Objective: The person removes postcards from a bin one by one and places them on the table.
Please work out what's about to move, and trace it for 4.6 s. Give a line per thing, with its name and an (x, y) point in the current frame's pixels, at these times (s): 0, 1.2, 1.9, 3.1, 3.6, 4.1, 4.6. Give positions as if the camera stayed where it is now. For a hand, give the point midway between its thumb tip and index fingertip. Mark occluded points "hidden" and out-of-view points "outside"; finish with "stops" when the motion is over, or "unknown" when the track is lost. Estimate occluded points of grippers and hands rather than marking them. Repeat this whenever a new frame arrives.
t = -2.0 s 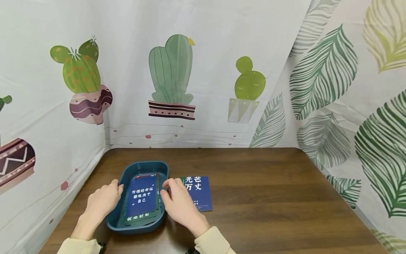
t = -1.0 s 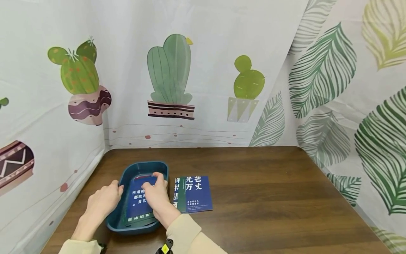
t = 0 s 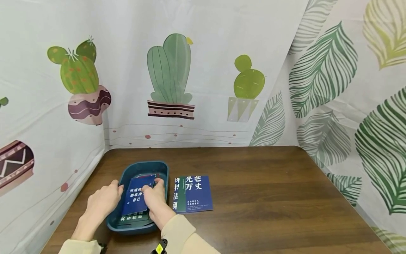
blue postcard with three lines of white text: (138, 195) (138, 182) (143, 170) (187, 168) (204, 180) (203, 188) (202, 191)
right hand: (144, 184) (142, 183) (147, 180) (185, 171) (202, 181) (202, 187) (204, 193)

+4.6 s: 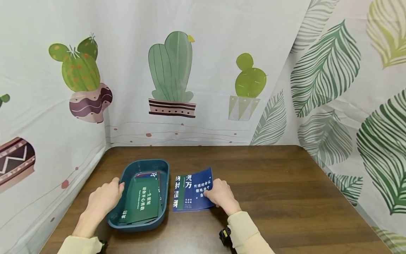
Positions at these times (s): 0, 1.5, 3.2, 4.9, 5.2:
green postcard with two centered lines of text: (144, 199) (144, 199) (142, 202) (134, 199) (135, 193)
right hand: (205, 192) (187, 184) (149, 177) (136, 191) (138, 186)

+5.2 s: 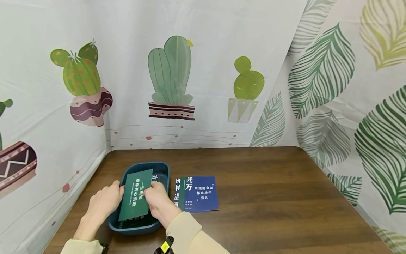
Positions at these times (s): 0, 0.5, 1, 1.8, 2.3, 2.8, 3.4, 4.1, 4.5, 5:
green postcard with two centered lines of text: (136, 195) (150, 187) (180, 184) (206, 186) (210, 189) (208, 191) (208, 192) stops
right hand: (139, 188) (154, 181) (179, 174) (205, 175) (210, 177) (208, 178) (209, 177) (209, 180) (209, 183) (207, 185)

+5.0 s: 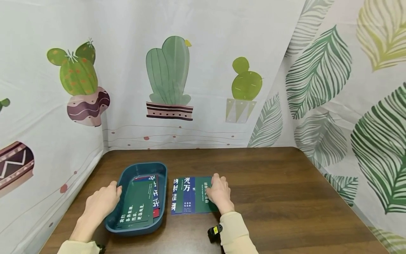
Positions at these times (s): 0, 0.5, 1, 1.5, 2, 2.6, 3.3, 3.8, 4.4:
right hand: (205, 185) (201, 177) (183, 177) (166, 179) (158, 179) (150, 180) (143, 185) (131, 198) (135, 199)

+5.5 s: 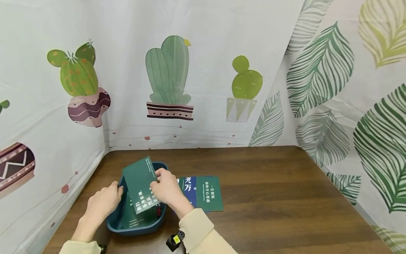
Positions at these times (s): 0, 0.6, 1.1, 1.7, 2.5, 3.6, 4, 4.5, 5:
green postcard with four lines of sideways text: (141, 185) (169, 178) (196, 175) (216, 181) (214, 191) (216, 194) stops
right hand: (149, 179) (174, 174) (198, 171) (215, 176) (214, 184) (219, 182) (214, 183) (206, 179) (197, 177)

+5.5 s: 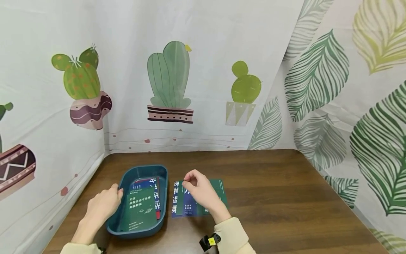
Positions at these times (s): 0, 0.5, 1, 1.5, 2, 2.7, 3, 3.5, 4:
green postcard with planet drawing: (139, 209) (139, 209) (139, 209) (139, 209) (136, 209) (131, 204) (132, 201) (135, 193) (142, 183)
right hand: (180, 181) (157, 178) (144, 183) (143, 187) (145, 187) (136, 199) (139, 193) (141, 188) (149, 181)

